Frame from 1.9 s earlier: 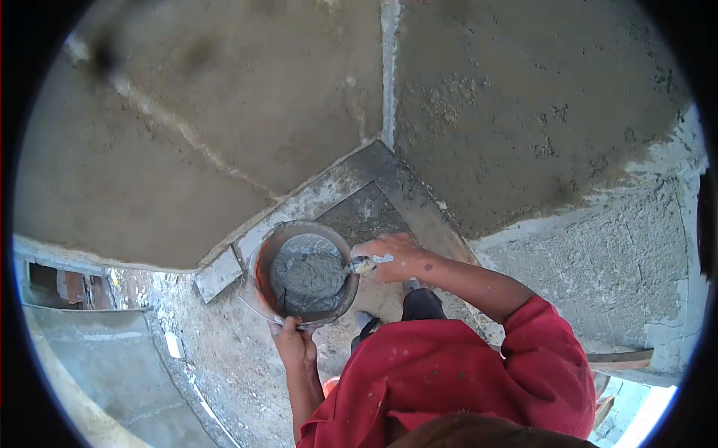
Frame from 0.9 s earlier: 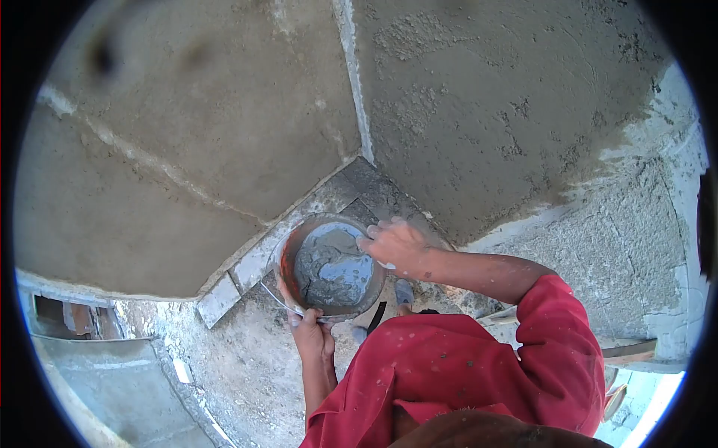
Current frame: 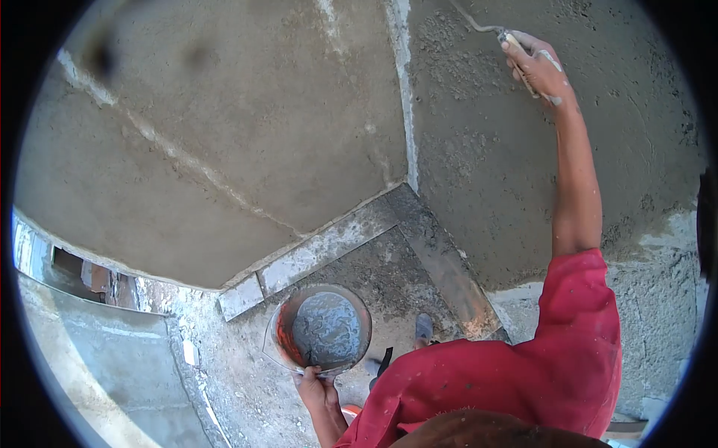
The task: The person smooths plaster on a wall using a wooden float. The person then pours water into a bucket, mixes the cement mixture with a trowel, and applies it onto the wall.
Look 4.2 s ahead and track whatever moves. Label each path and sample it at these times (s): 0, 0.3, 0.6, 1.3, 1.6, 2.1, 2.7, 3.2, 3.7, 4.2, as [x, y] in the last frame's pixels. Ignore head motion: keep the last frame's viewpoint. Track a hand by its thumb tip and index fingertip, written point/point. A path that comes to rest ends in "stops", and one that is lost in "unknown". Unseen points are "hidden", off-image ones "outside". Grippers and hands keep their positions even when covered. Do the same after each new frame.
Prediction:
cement-coated bucket with wire handle: [321, 329] [333, 325] [335, 327] [315, 327] [323, 321] [316, 352] [315, 370] [355, 370] [332, 409] [313, 403]
steel trowel: [489, 29] [395, 194] [349, 324] outside [378, 63] [330, 367] [347, 350] [491, 324] [347, 412] [340, 416]
left hand: [318, 371]/[297, 354] [324, 367]/[301, 344] [321, 368]/[296, 341] [311, 368]/[284, 346] [316, 365]/[291, 342] [303, 392]/[274, 356] [306, 409]/[284, 386] [339, 407]/[322, 385] [322, 436]/[291, 403] [309, 438]/[291, 422]
right hand: [503, 45]/[502, 43] [449, 214]/[444, 191] [381, 324]/[374, 310] outside/[457, 10] [446, 89]/[449, 70] [362, 371]/[357, 355] [403, 351]/[399, 335] [532, 348]/[538, 331] [380, 421]/[374, 405] [379, 415]/[371, 399]

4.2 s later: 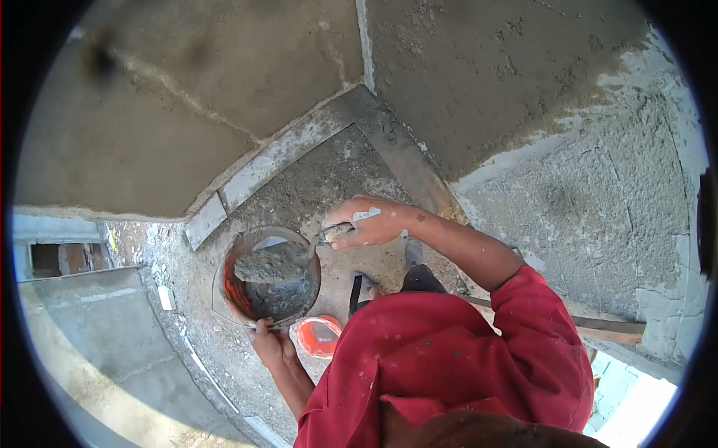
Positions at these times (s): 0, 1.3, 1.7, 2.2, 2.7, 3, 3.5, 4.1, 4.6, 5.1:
cement-coated bucket with wire handle: [270, 277] [307, 291] [315, 294] [380, 259] [346, 311] [337, 319] [385, 287] [375, 293] [351, 298] [401, 296]
steel trowel: [292, 258] [327, 304] [442, 199] [468, 216] [364, 334] [403, 316] [561, 176] [388, 309] [624, 105] [434, 259]
left hand: [269, 321]/[250, 307] [302, 337]/[276, 315] [316, 337]/[292, 322] [363, 309]/[337, 281] [329, 358]/[304, 330] [333, 363]/[306, 344] [375, 330]/[353, 309] [358, 347]/[330, 312] [341, 343]/[319, 327] [381, 338]/[355, 302]
right hand: [337, 250]/[328, 234] [367, 306]/[357, 283] [486, 199]/[478, 200] [509, 234]/[509, 217] [399, 340]/[393, 319] [453, 310]/[443, 296] [595, 214]/[599, 192] [426, 313]/[419, 288] [639, 137]/[627, 140] [473, 274]/[468, 263]

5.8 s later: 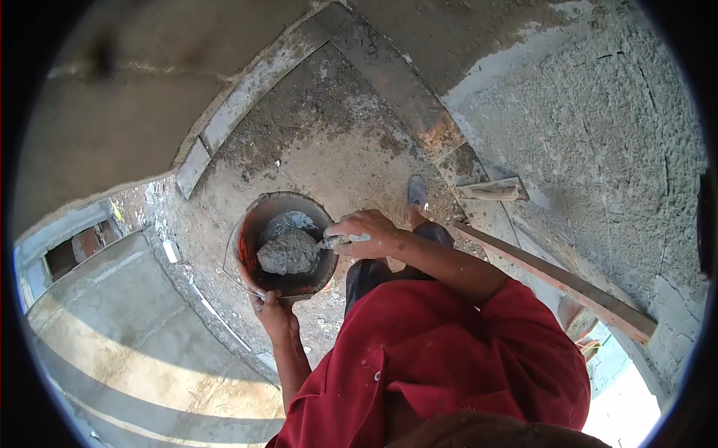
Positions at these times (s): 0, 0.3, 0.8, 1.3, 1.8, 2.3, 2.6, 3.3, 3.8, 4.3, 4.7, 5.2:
cement-coated bucket with wire handle: [286, 246] [329, 214] [363, 155] [308, 199] [339, 206] [390, 138] [368, 131] [337, 209] [380, 162] [271, 222] [225, 260] [278, 222]
steel trowel: [303, 250] [455, 91] [393, 112] [319, 218] [426, 122] [411, 106] [374, 149] [403, 148] [391, 150] [308, 198] [239, 274] [412, 57]
left hand: [279, 293]/[257, 273] [317, 255]/[299, 235] [338, 202]/[323, 173] [292, 246]/[275, 223] [328, 233]/[314, 221] [368, 176]/[358, 153] [351, 168]/[335, 143] [332, 228]/[316, 220] [361, 194]/[350, 177] [266, 268]/[239, 234] [225, 306]/[202, 287] [268, 260]/[249, 249]
right hand: [338, 247]/[330, 229] [482, 108]/[483, 103] [456, 143]/[436, 118] [353, 227]/[343, 207] [453, 134]/[452, 132] [456, 128]/[441, 112] [408, 159]/[397, 141] [424, 154]/[421, 152] [424, 181]/[414, 158] [353, 215]/[342, 186] [272, 280]/[259, 258] [444, 72]/[442, 69]

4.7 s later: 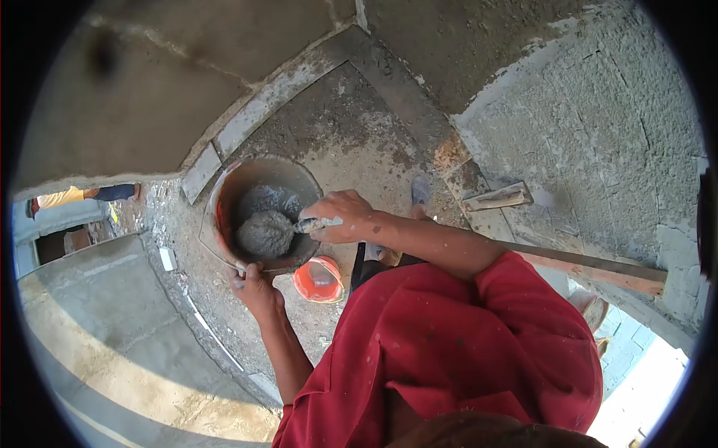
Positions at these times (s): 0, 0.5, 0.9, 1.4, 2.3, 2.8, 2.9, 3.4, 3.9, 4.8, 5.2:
cement-coated bucket with wire handle: [267, 215] [315, 197] [379, 127] [314, 126] [303, 184] [335, 122] [323, 122] [216, 188] [166, 201] [293, 148] [207, 221]
steel trowel: [280, 232] [442, 64] [418, 84] [345, 126] outside [329, 133] [313, 83] [262, 181] [133, 214] [306, 107] [246, 183]
left hand: [259, 266]/[233, 244] [306, 228]/[284, 220] [357, 169]/[339, 144] [298, 195]/[261, 151] [293, 222]/[268, 210] [314, 181]/[291, 150] [298, 182]/[269, 145] [221, 253]/[177, 212] [178, 276]/[151, 257] [266, 216]/[234, 180] [216, 276]/[177, 241]
right hand: [318, 239]/[304, 216] [469, 76]/[466, 76] [465, 102]/[456, 82] [389, 130]/[381, 112] [470, 26]/[468, 24] [391, 156]/[366, 123] [386, 127]/[367, 93] [310, 178]/[304, 156] [181, 177]/[177, 146] [379, 140]/[360, 111] [296, 176]/[286, 163]

